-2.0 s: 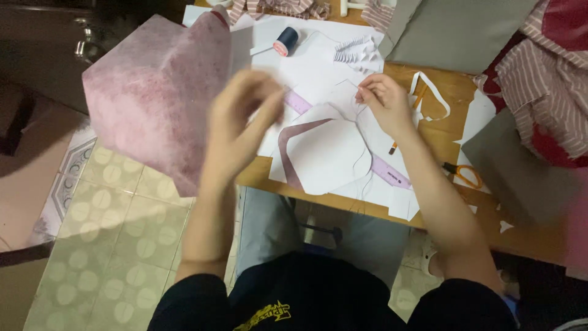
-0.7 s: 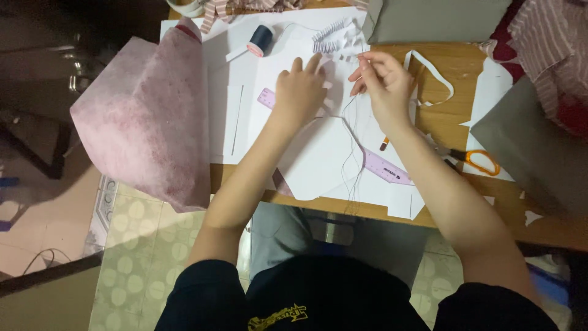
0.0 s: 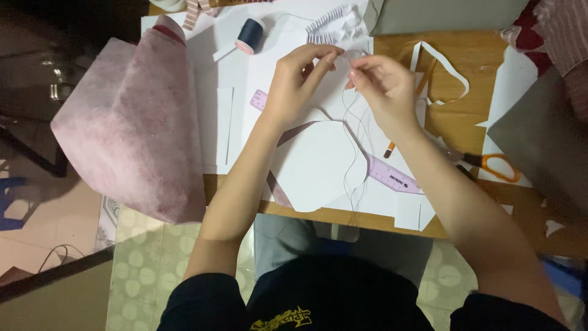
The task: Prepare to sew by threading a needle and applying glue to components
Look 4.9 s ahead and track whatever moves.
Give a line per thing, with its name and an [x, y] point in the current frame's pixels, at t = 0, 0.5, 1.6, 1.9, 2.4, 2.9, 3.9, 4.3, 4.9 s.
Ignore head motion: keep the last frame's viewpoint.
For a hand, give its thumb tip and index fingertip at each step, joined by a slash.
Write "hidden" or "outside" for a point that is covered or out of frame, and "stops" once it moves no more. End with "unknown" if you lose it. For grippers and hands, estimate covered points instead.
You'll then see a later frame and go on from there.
length of dark sewing thread: [353, 147] [356, 144] [360, 135] [362, 136] [362, 135] [361, 136] [358, 141] stops
small sewing needle: [342, 53] [348, 61] [355, 59] [352, 59] [350, 61] [346, 55] [350, 64] stops
left hand: [332, 56]/[341, 55] [342, 63]/[349, 67] [345, 64]/[352, 65] [343, 65]/[349, 67] [337, 69]/[343, 74] [336, 59]/[342, 64] [344, 62]/[348, 64] stops
right hand: [352, 73]/[353, 65] [352, 71]/[356, 57] [368, 62]/[361, 54] [370, 61]/[363, 52] [372, 60]/[364, 53] [368, 61]/[364, 54] [353, 71]/[349, 56] [358, 65]/[352, 59] [360, 65]/[355, 58]

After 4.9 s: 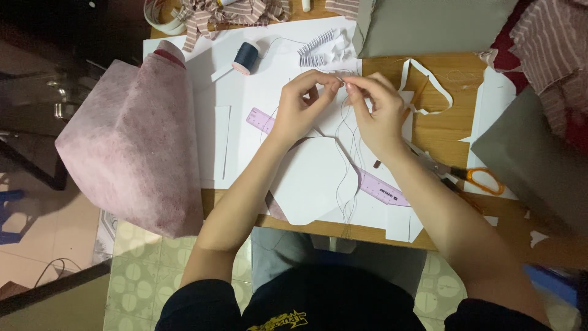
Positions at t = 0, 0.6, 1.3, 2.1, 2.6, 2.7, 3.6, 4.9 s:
left hand: [339, 83]/[341, 84] [326, 75]/[331, 75] [332, 78]/[334, 75] [337, 84]/[340, 81] [338, 85]/[341, 84] [339, 86]/[341, 84] [331, 78]/[336, 77] [335, 82]/[338, 78]
right hand: [350, 84]/[345, 77] [360, 81]/[355, 74] [340, 91]/[341, 83] [343, 90]/[341, 79] [352, 87]/[345, 80] [353, 86]/[347, 80] [356, 84]/[353, 77] [345, 89]/[346, 80]

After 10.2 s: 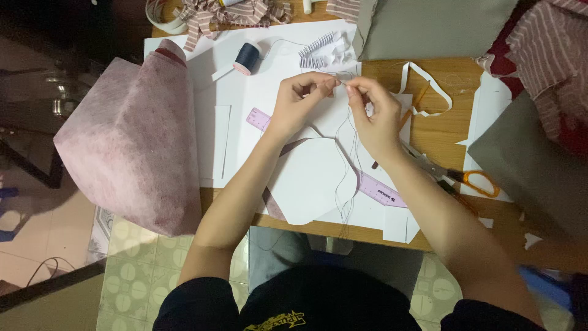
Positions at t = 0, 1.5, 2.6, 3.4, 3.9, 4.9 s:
right hand: [349, 87]/[348, 82] [350, 93]/[348, 88] [333, 106]/[328, 104] [335, 103]/[333, 98] [350, 92]/[349, 87] [352, 89]/[348, 82]

